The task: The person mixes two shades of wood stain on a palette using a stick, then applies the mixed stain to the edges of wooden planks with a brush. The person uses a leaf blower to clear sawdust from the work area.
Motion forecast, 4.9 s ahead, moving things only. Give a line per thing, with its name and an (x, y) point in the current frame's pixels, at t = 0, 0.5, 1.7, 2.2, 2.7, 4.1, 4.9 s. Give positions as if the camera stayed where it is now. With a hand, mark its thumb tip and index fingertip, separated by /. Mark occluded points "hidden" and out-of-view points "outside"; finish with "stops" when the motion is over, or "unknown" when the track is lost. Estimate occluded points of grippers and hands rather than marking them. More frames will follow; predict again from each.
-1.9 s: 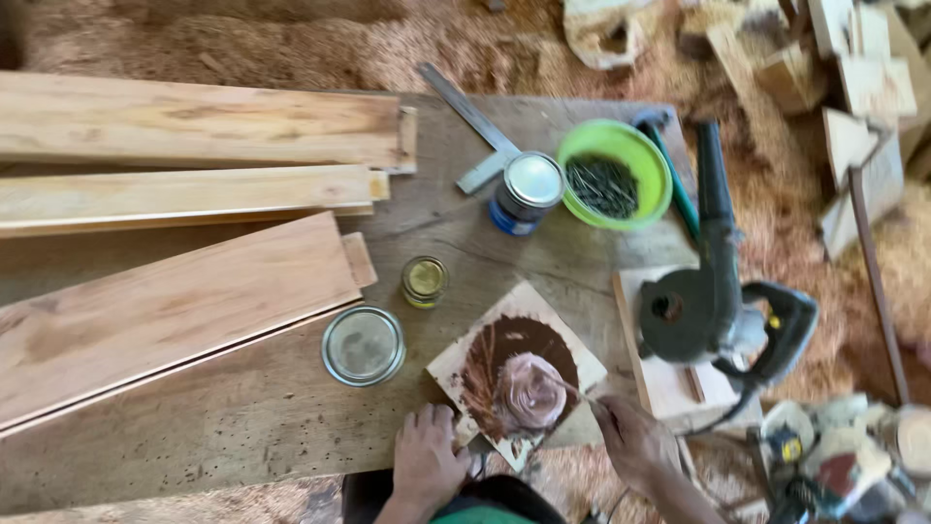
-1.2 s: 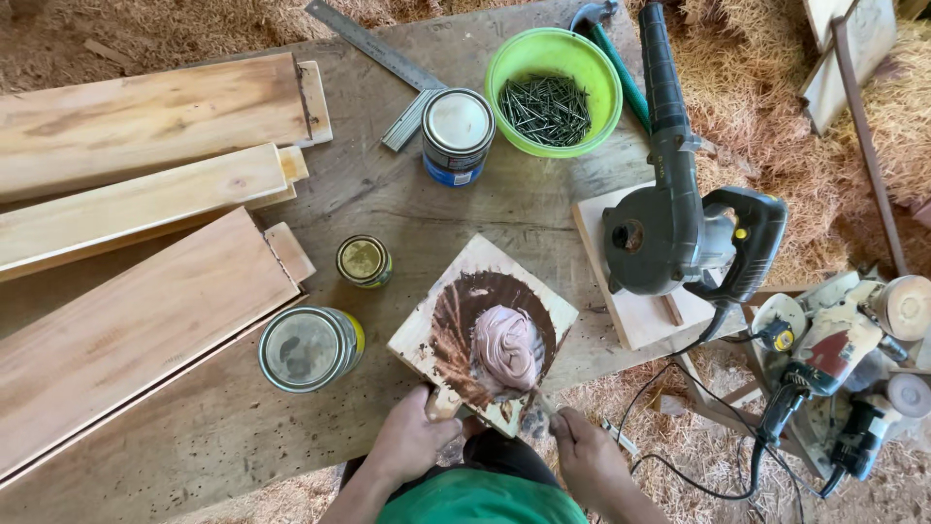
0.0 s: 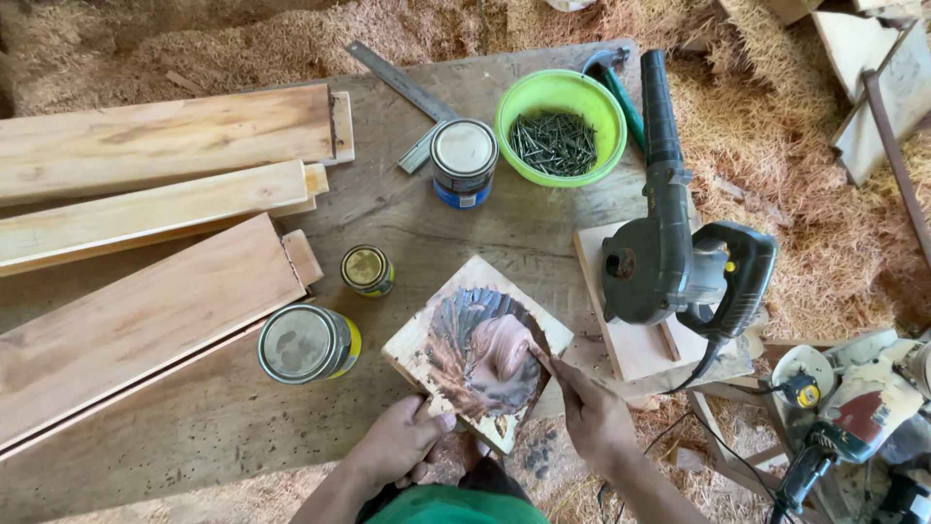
wooden mixing stick: (541, 360) (524, 411) (526, 384) (549, 402) (540, 420) (506, 403) (517, 375)
left hand: (450, 417)/(441, 423) (477, 426)/(460, 426) (460, 430)/(447, 440) (467, 428)/(441, 434) (464, 432)/(440, 427) (431, 416)/(424, 437) (429, 416)/(418, 435)
right hand: (562, 377)/(553, 353) (539, 424)/(528, 398) (537, 396)/(530, 380) (580, 419)/(572, 401) (559, 425)/(550, 411) (512, 404)/(522, 411) (525, 396)/(539, 413)

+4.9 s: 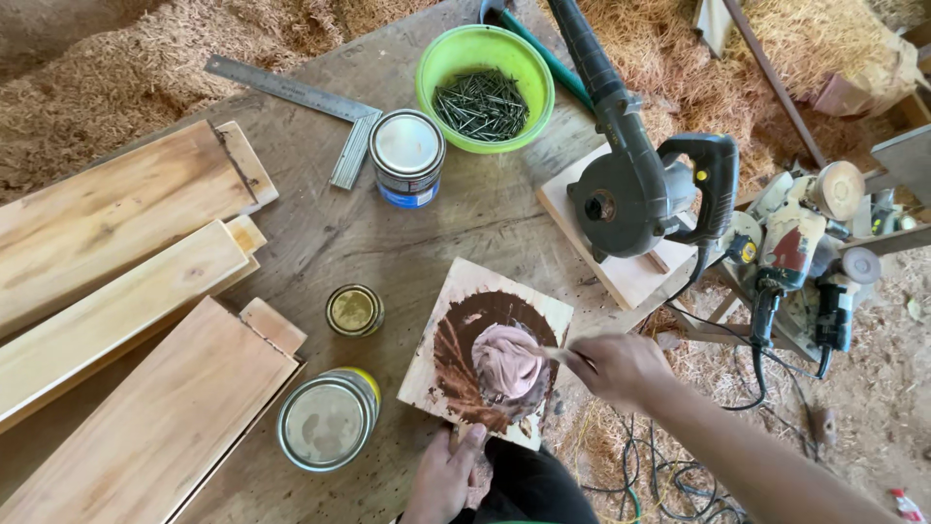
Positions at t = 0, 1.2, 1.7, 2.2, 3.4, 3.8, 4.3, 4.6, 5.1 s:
wooden mixing stick: (550, 354) (562, 399) (541, 368) (543, 342) (519, 421) (551, 374) (560, 334) (549, 362) (586, 393)
left hand: (480, 429)/(471, 451) (472, 428)/(459, 442) (470, 426)/(460, 429) (472, 429)/(463, 444) (444, 416)/(468, 461) (460, 424)/(469, 445) (480, 433)/(471, 452) (489, 428)/(480, 444) (486, 428)/(471, 448)
right hand: (568, 371)/(584, 380) (568, 391)/(571, 396) (550, 371)/(561, 381) (567, 356)/(574, 366) (534, 422)/(549, 448) (568, 386)/(572, 381) (581, 347)/(560, 324) (567, 376)/(552, 361) (594, 418)/(591, 409)

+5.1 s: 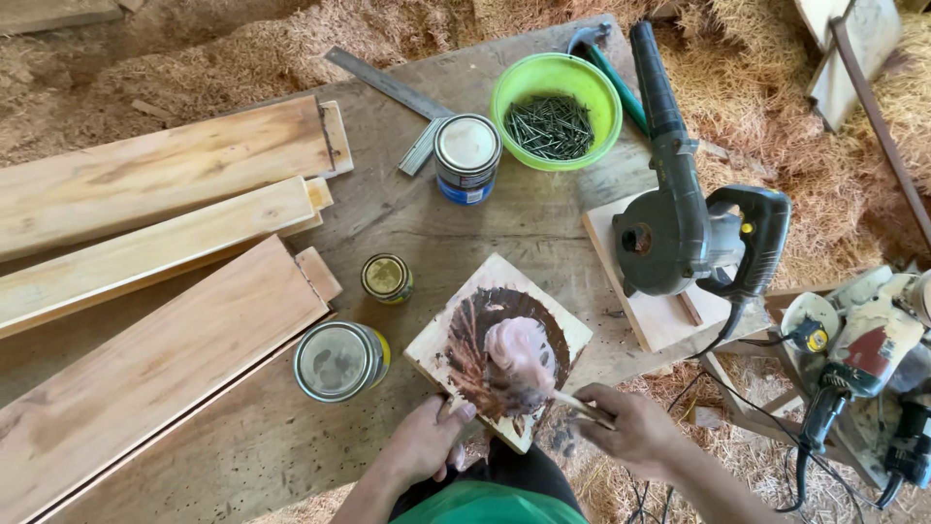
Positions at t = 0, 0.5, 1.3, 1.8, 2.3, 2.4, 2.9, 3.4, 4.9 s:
wooden mixing palette with handle: (498, 349) (500, 357) (501, 354) (503, 356) (501, 352) (502, 349) (505, 349) (509, 343) (516, 328)
wooden mixing stick: (577, 405) (565, 369) (575, 385) (559, 343) (569, 357) (568, 383) (557, 347) (555, 334) (565, 367)
large yellow can with silver lid: (339, 360) (339, 360) (339, 360) (339, 360) (339, 360) (339, 360) (339, 360) (339, 360) (405, 183)
left hand: (472, 405)/(456, 423) (469, 406)/(459, 424) (473, 411)/(460, 430) (479, 413)/(461, 436) (476, 403)/(463, 430) (477, 402)/(463, 429) (480, 401)/(465, 425) (478, 395)/(463, 424) (423, 208)/(373, 117)
right hand: (579, 429)/(580, 422) (574, 374)/(571, 368) (580, 391)/(579, 392) (579, 363)/(575, 361) (585, 369)/(579, 365) (579, 380)/(570, 373) (575, 355)/(579, 363) (577, 352)/(571, 339) (569, 395)/(569, 399)

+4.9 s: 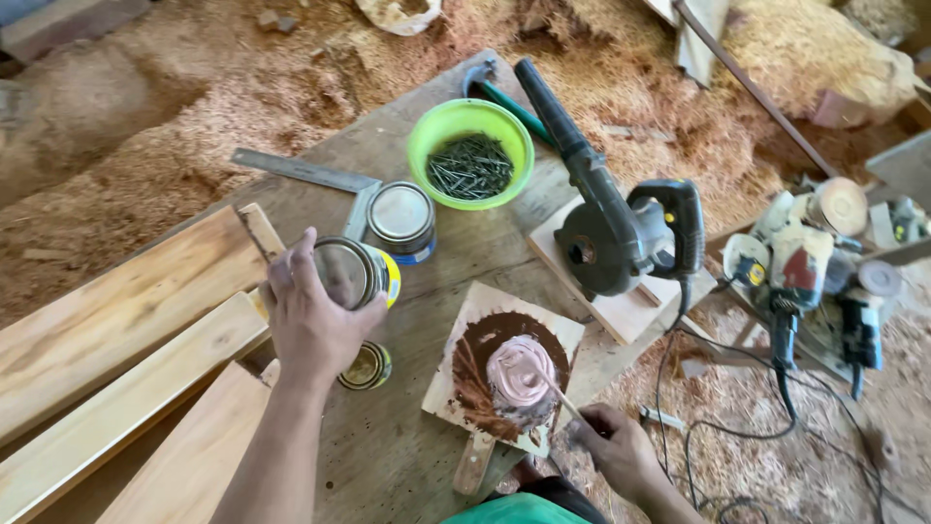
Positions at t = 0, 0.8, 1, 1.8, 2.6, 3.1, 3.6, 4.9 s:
wooden mixing stick: (561, 396) (536, 424) (538, 428) (537, 443) (546, 421) (534, 438) (535, 437) (514, 443)
large yellow can with silver lid: (356, 275) (379, 286) stops
small stain can: (367, 367) (367, 367) (367, 367) (367, 367) (392, 415) (402, 412) (402, 421) (387, 422)
small gold can lid: (362, 365) (362, 365) (362, 365) (362, 365) (388, 417) (397, 416) (394, 425) (359, 432)
left hand: (382, 298)/(307, 230) (384, 450)/(362, 415) outside/(399, 472) (372, 395)/(314, 349) (397, 452)/(384, 376) (409, 431)/(383, 376) (402, 443)/(387, 394) (366, 439)/(368, 392)
right hand: (574, 424)/(575, 425) (565, 457)/(550, 434) (567, 458)/(553, 435) (559, 468)/(547, 444) (572, 463)/(563, 439) (551, 480)/(551, 453) (552, 477)/(555, 453) (533, 482)/(531, 457)

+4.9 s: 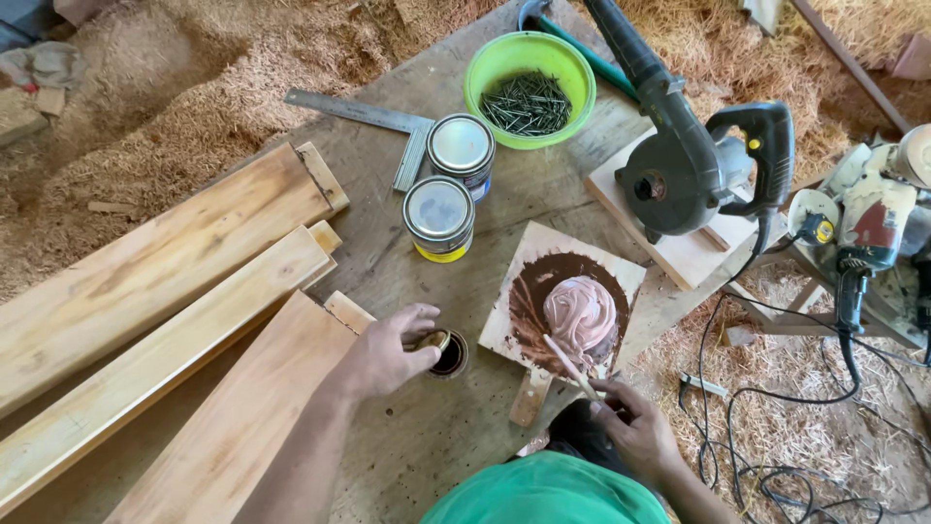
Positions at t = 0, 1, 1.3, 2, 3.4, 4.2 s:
wooden mixing stick: (573, 370) (587, 341) (594, 338) (570, 364) (563, 407) (623, 341)
small stain can: (447, 354) (447, 354) (447, 354) (466, 346) (536, 374) (545, 324)
small gold can lid: (432, 342) (409, 228) (426, 216) stops
left hand: (436, 352)/(435, 311) (391, 251)/(401, 250) (409, 238)/(416, 239) (478, 361)/(448, 310) (545, 403)/(556, 362) (553, 353)/(540, 289)
right hand: (594, 406)/(590, 384) (607, 380)/(608, 359) (610, 371)/(612, 356) (587, 387)/(579, 359) (593, 417)/(580, 410) (665, 369)/(650, 361)

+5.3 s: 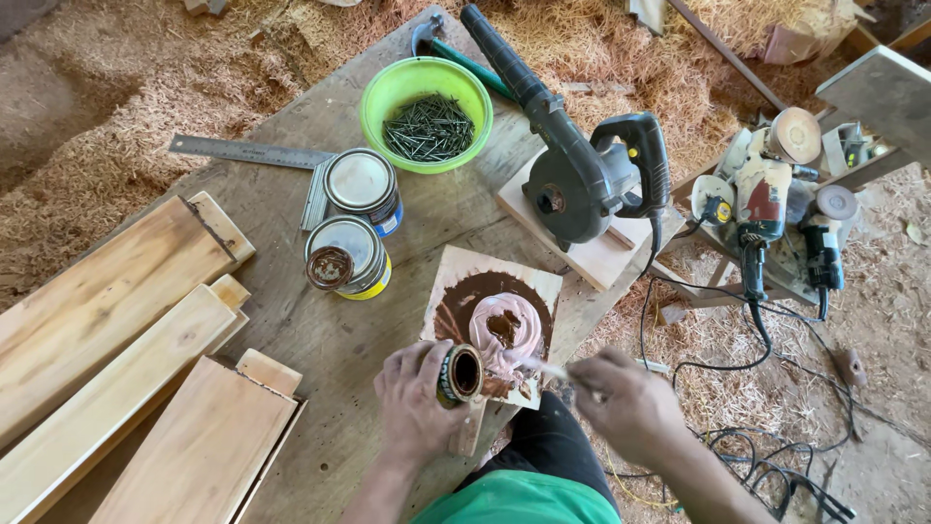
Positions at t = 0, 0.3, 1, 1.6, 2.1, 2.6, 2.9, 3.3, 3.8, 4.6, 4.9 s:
wooden mixing palette with handle: (495, 320) (495, 320) (495, 320) (495, 320) (495, 320) (477, 359) (476, 357) stops
wooden mixing stick: (550, 370) (511, 405) (540, 373) (538, 352) (539, 349) (529, 358) (523, 385) (518, 368) (532, 376) (555, 366) (543, 383)
small stain can: (458, 374) (485, 391) (468, 364) (365, 354) (352, 346) stops
left hand: (467, 403)/(448, 343) (483, 407)/(494, 373) (490, 387)/(453, 333) (398, 362)/(336, 348) (466, 425)/(429, 403) (477, 456)/(472, 460) (466, 419)/(471, 453) (465, 420)/(468, 447) (463, 418)/(460, 448) (465, 429)/(446, 428) (468, 433)/(453, 453)
right hand: (576, 393)/(572, 377) (527, 421)/(527, 410) (583, 402)/(569, 397) (551, 378)/(556, 366) (559, 360)/(568, 361) (548, 363)/(563, 375) (551, 388)/(564, 403) (535, 368)/(545, 376) (551, 372)/(541, 376) (559, 375)/(573, 389) (567, 389)/(563, 396)

